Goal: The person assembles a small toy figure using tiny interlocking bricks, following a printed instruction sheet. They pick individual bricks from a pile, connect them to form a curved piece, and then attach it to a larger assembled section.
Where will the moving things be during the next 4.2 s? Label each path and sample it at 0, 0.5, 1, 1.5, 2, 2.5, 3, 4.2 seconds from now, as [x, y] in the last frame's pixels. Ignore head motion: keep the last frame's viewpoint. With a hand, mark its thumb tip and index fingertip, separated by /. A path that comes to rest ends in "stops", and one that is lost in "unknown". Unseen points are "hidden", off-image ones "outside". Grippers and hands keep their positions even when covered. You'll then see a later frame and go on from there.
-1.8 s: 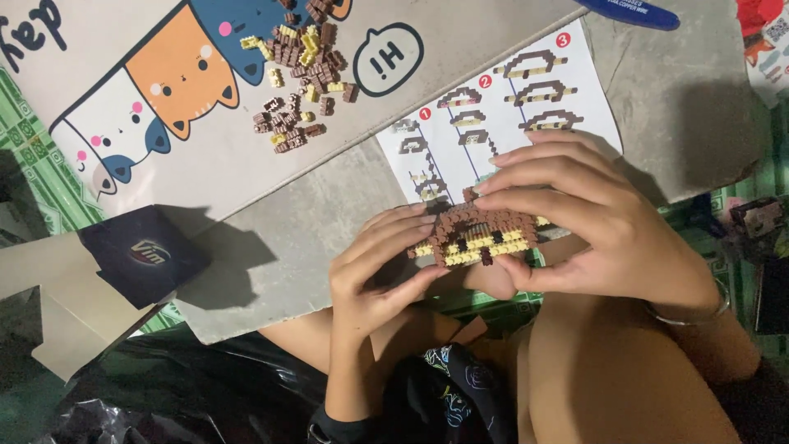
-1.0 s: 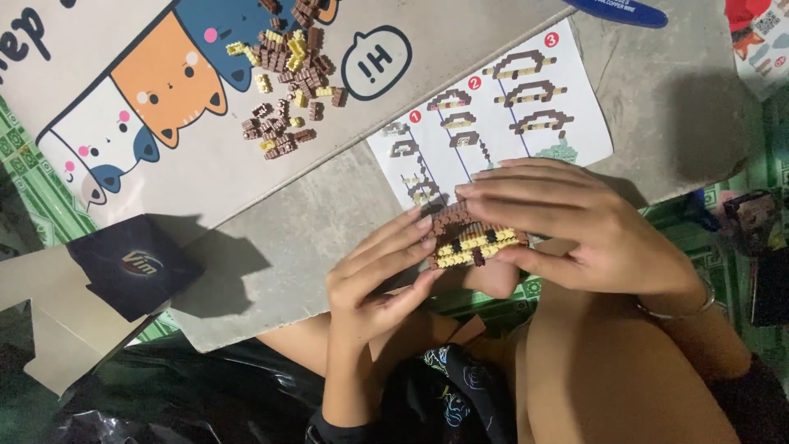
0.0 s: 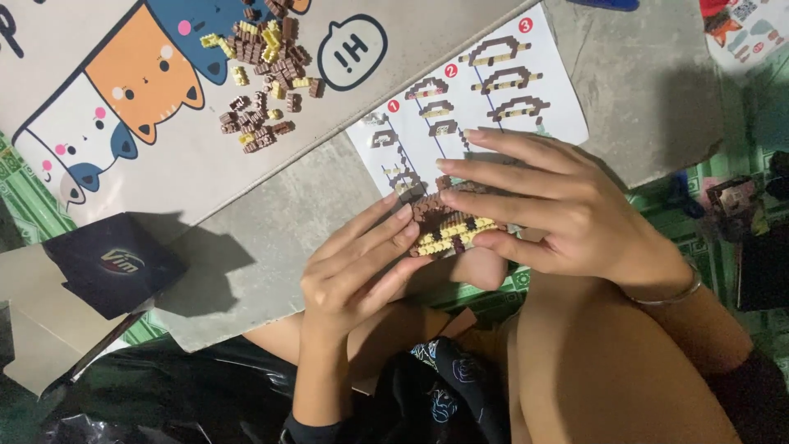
brown and yellow brick monkey figure: [454, 227] [456, 226] [469, 225] [462, 227] [465, 218] [467, 215] [472, 222] [471, 214]
left hand: [427, 263]/[413, 235] [434, 264]/[418, 218] [441, 249]/[424, 207] [447, 250]/[423, 193] [433, 238]/[420, 213] [437, 234]/[420, 214] [452, 251]/[435, 211] [445, 266]/[399, 217]
right hand: [471, 238]/[449, 205] [483, 249]/[451, 196] [494, 260]/[464, 175] [498, 243]/[470, 193] [504, 234]/[481, 187] [503, 231]/[481, 189] [498, 242]/[487, 198] [501, 217]/[498, 176]

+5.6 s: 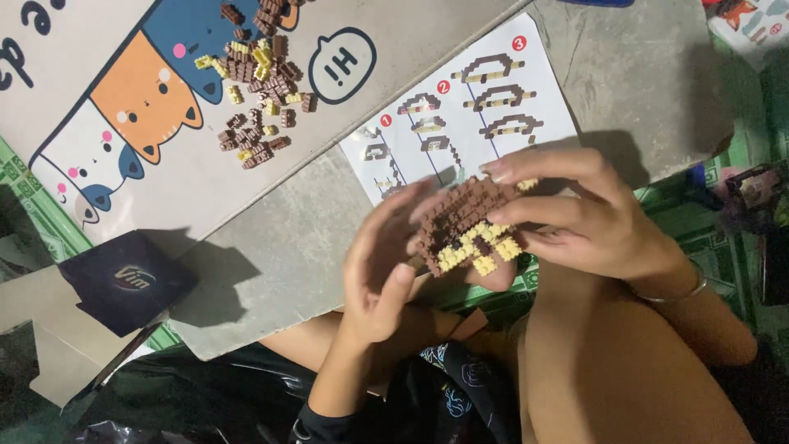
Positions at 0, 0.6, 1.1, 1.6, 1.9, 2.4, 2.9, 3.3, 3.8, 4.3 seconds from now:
brown and yellow brick monkey figure: [471, 226] [480, 231] [472, 229] [470, 225] [471, 225] [477, 223] [479, 220] [477, 225] [478, 242] [479, 242]
left hand: [415, 264]/[413, 190] [414, 249]/[444, 203] [416, 254]/[438, 198] [434, 264]/[436, 199] [434, 266]/[437, 200] [407, 263]/[434, 206] [396, 245]/[426, 216] [436, 260]/[437, 201] [478, 288]/[464, 253] [483, 286]/[466, 255]
right hand: [497, 220]/[502, 213] [486, 243]/[509, 238] [490, 236]/[509, 225] [489, 249]/[507, 220] [491, 253]/[507, 225] [496, 246]/[510, 192] [495, 259]/[504, 161] [506, 290]/[500, 155] [518, 273]/[497, 234] [510, 274]/[494, 245]

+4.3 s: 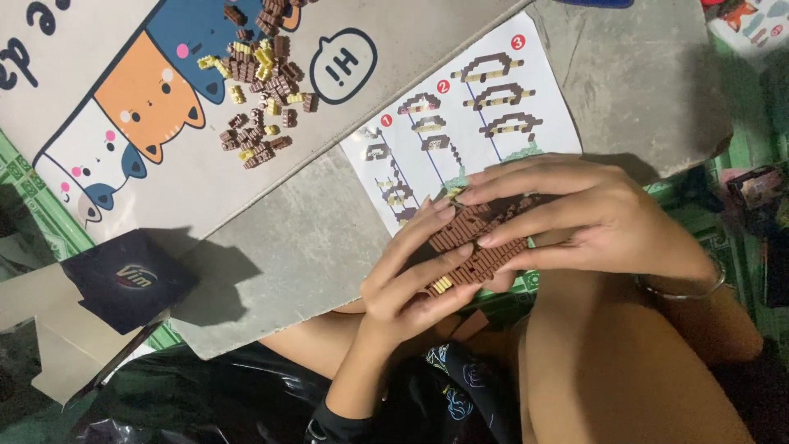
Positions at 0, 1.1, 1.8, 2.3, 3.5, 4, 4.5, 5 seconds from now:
left hand: [482, 286]/[466, 256] [488, 290]/[472, 269] [486, 287]/[469, 269] [485, 289]/[443, 247] [481, 284]/[432, 264] [468, 301]/[413, 258] [471, 297]/[455, 269] [471, 296]/[462, 271]
right hand: [510, 275]/[494, 246] [503, 287]/[489, 248] [497, 284]/[485, 249] [505, 297]/[489, 265] [506, 295]/[480, 268] [515, 289]/[479, 190] [514, 303]/[502, 238] [507, 298]/[493, 254]

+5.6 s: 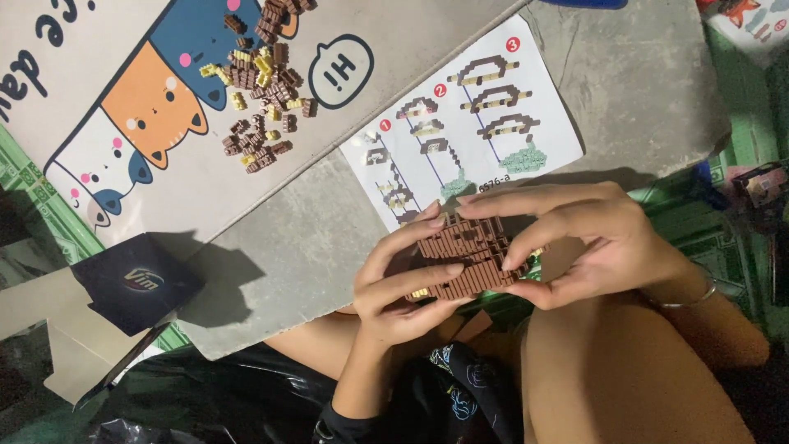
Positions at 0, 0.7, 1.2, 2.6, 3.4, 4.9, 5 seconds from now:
left hand: [469, 298]/[455, 275] [466, 301]/[456, 276] [468, 301]/[457, 276] [472, 294]/[458, 272] [472, 312]/[460, 273] [462, 290]/[453, 249] [449, 278]/[452, 235]
right hand: [515, 306]/[517, 271] [514, 306]/[513, 271] [514, 306]/[516, 272] [510, 298]/[510, 267] [487, 304]/[481, 252] [504, 302]/[479, 194] [503, 298]/[481, 186]

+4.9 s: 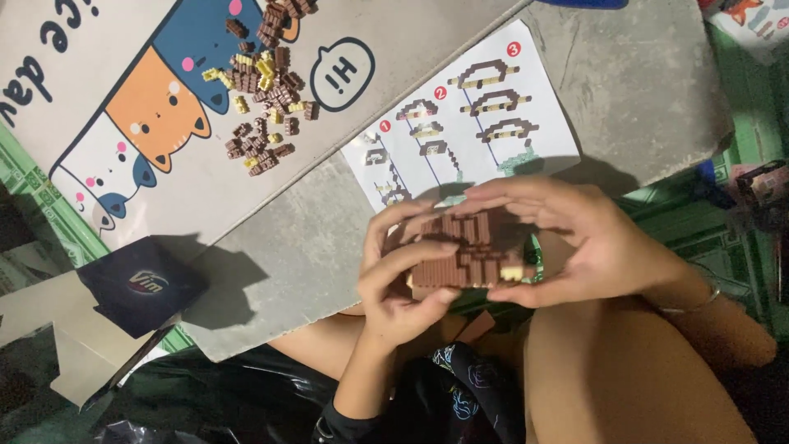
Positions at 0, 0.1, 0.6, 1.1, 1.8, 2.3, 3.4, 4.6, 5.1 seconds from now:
brown and yellow brick monkey figure: [469, 250] [470, 253] [467, 255] [467, 254] [374, 251] [342, 245] [247, 240] stops
printed instruction sheet: [460, 126] [460, 126] [460, 126] [460, 126] [460, 126] [452, 144] [484, 203] [460, 143] [456, 142]
left hand: [461, 289]/[451, 249] [447, 277]/[451, 235] [444, 278]/[452, 237] [440, 274]/[450, 234] [365, 283]/[323, 249] [334, 271]/[289, 246] [399, 325]/[386, 304] [438, 209]/[339, 161] [424, 207]/[304, 175]
right hand: [503, 302]/[477, 194] [501, 297]/[479, 186] [503, 297]/[471, 191] [513, 269]/[468, 187] [527, 190]/[533, 155] [553, 193]/[530, 161] [485, 293]/[458, 245] [457, 194]/[460, 67] [462, 191]/[461, 62]

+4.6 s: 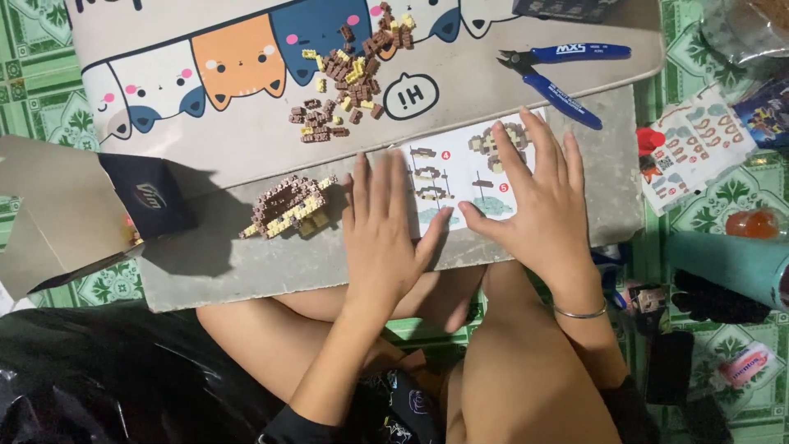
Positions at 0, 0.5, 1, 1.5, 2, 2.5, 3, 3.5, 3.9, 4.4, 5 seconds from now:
small yellow brick: [366, 105] [366, 105] [366, 105] [366, 105] [366, 105] [416, 90] [489, 175] [502, 185] [505, 190] [487, 205] [478, 212]
small yellow brick: [306, 131] [306, 131] [306, 131] [306, 131] [306, 131] hidden hidden hidden [474, 213] stops
left hand: [449, 211]/[393, 156] [437, 209]/[372, 153] [430, 215]/[395, 170] [401, 224]/[361, 179] [350, 210]/[335, 172] [338, 118]/[336, 105] [353, 108]/[343, 111] [458, 235]/[475, 196] [465, 245]/[482, 213] [464, 229]/[459, 205] [467, 227]/[462, 210]
right hand: [463, 206]/[498, 126] [465, 206]/[498, 124] [530, 190]/[523, 155] [519, 176]/[508, 162] [378, 123]/[371, 97] [426, 103]/[417, 89] [510, 202]/[490, 175] [507, 194]/[503, 177] [510, 198]/[505, 181] [494, 213]/[487, 195] [486, 220]/[481, 202]

